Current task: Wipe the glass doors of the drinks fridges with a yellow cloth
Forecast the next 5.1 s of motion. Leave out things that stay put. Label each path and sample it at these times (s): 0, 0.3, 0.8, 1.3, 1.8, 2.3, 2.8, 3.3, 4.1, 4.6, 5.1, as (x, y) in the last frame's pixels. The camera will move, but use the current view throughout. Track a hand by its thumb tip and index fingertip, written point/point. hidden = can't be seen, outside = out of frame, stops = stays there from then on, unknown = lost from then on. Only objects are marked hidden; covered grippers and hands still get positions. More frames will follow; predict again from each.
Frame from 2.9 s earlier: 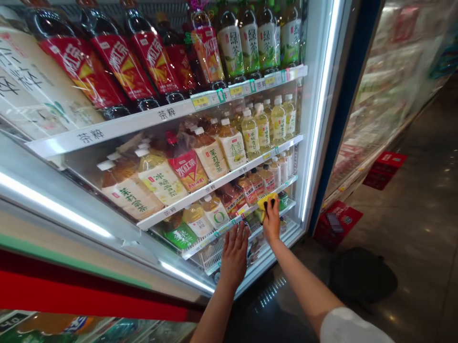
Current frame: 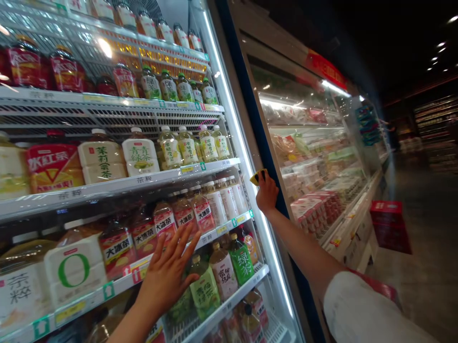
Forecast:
yellow and black cleaning cloth: (259, 178) (266, 199) (264, 195) (260, 194) (236, 195) (220, 209) (188, 227) (176, 242) (138, 239) (87, 268) (41, 314)
right hand: (263, 190)/(258, 175) (270, 205)/(265, 190) (266, 204)/(260, 191) (258, 205)/(256, 191) (241, 209)/(234, 192) (221, 226)/(214, 206) (195, 242)/(184, 223) (183, 255)/(165, 240) (137, 261)/(116, 242) (94, 288)/(61, 284) (56, 327)/(8, 341)

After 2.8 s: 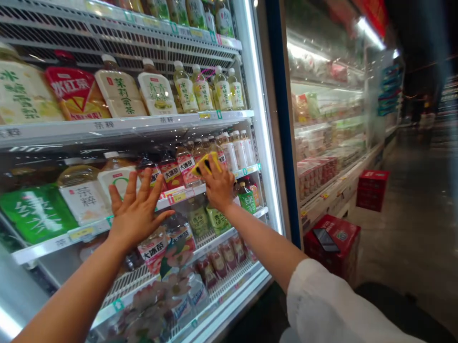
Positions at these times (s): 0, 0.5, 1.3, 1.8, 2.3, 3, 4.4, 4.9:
yellow and black cleaning cloth: (207, 166) (199, 176) (169, 168) (136, 182) (112, 206) (86, 195) outside outside
left hand: (181, 207)/(161, 177) (171, 214)/(159, 183) (132, 242)/(113, 198) (121, 247)/(77, 205) (122, 247)/(79, 206) (62, 290)/(10, 258) (12, 339)/outside outside
right hand: (213, 179)/(203, 162) (205, 186)/(190, 173) (171, 185)/(153, 167) (144, 197)/(120, 190) (125, 216)/(97, 218) (92, 211)/(52, 214) outside outside

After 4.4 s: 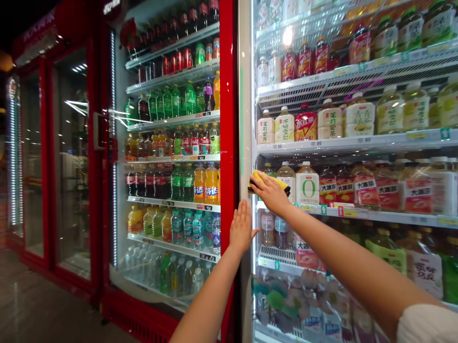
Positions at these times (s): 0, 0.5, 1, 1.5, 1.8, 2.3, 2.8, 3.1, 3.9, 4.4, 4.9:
yellow and black cleaning cloth: (263, 182) (254, 196) (257, 210) (263, 214) (276, 202) (287, 212) (306, 214) (319, 200) (348, 206) (374, 211) (391, 223)
left hand: (256, 226)/(249, 202) (253, 233)/(244, 211) (252, 244)/(246, 222) (259, 255)/(256, 228) (265, 253)/(262, 226) (269, 257)/(270, 227) (292, 261)/(289, 232) (292, 259)/(290, 231) (321, 240)/(321, 210) (318, 236)/(319, 209) (353, 249)/(360, 219)
right hand: (259, 194)/(250, 190) (248, 206)/(241, 202) (250, 218)/(242, 213) (260, 222)/(251, 217) (275, 213)/(264, 206) (287, 221)/(274, 215) (304, 224)/(290, 218) (316, 211)/(305, 204) (354, 224)/(339, 209) (384, 232)/(366, 210) (411, 242)/(384, 220)

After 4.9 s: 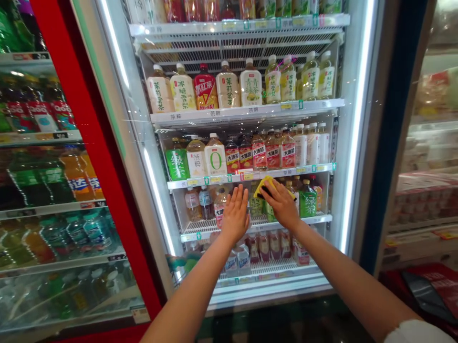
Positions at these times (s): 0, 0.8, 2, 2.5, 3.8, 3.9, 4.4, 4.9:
yellow and black cleaning cloth: (268, 188) (294, 181) (344, 183) (353, 186) (358, 216) (356, 207) (336, 198) (315, 212)
left hand: (246, 214)/(246, 190) (263, 211)/(261, 187) (292, 209)/(299, 186) (292, 205)/(300, 185) (291, 206)/(308, 193) (291, 206)/(308, 193) (292, 206)/(308, 194) (283, 216)/(297, 203)
right hand: (278, 199)/(262, 187) (299, 196)/(291, 180) (342, 192)/(342, 173) (354, 193)/(355, 176) (356, 218)/(358, 204) (351, 213)/(356, 200) (335, 211)/(336, 196) (318, 224)/(317, 208)

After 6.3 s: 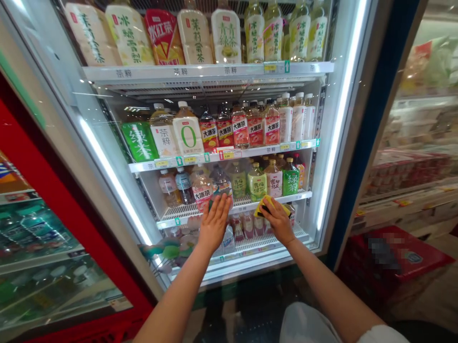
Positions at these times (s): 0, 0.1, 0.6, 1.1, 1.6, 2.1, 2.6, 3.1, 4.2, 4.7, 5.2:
yellow and black cleaning cloth: (269, 207) (272, 202) (252, 198) (233, 200) (221, 206) (206, 218) (196, 224) (188, 229) (161, 233) (154, 238) (152, 249)
left hand: (225, 218)/(230, 199) (218, 220)/(220, 200) (205, 225)/(210, 203) (208, 227)/(212, 204) (192, 233)/(184, 211) (189, 236)/(183, 213) (177, 246)/(171, 223) (168, 250)/(152, 229) (140, 280)/(140, 254) (139, 296)/(138, 268) (141, 304)/(127, 284)
right hand: (271, 213)/(259, 204) (272, 210)/(261, 198) (254, 211)/(241, 197) (238, 214)/(224, 202) (225, 219)/(209, 209) (210, 229)/(194, 221) (195, 232)/(179, 228) (182, 240)/(167, 239) (149, 249)/(142, 248) (143, 254)/(136, 252) (145, 264)/(134, 263)

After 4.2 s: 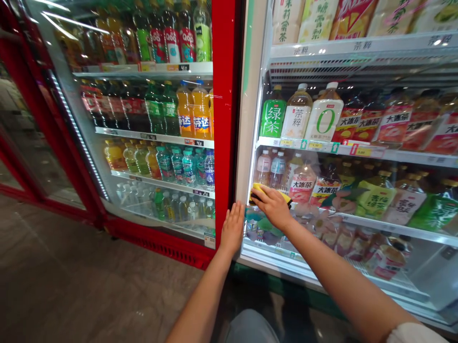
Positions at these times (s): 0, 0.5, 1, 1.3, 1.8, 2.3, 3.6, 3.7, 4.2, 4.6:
yellow and black cleaning cloth: (265, 195) (256, 197) (251, 205) (252, 213) (264, 212) (280, 221) (320, 234) (319, 231) (363, 228) (379, 231)
left hand: (237, 225)/(243, 205) (234, 236)/(240, 215) (234, 243)/(233, 222) (235, 258)/(237, 240) (240, 254)/(241, 236) (258, 245)/(258, 228) (295, 245)/(301, 231) (297, 245)/(303, 231) (319, 246)/(327, 231) (338, 253)/(351, 238)
right hand: (254, 204)/(248, 200) (247, 206)/(241, 202) (245, 214)/(237, 210) (245, 222)/(238, 219) (256, 225)/(248, 220) (273, 231)/(266, 226) (321, 239)/(312, 231) (321, 238)/(312, 230) (360, 242)/(360, 227) (378, 247)/(385, 231)

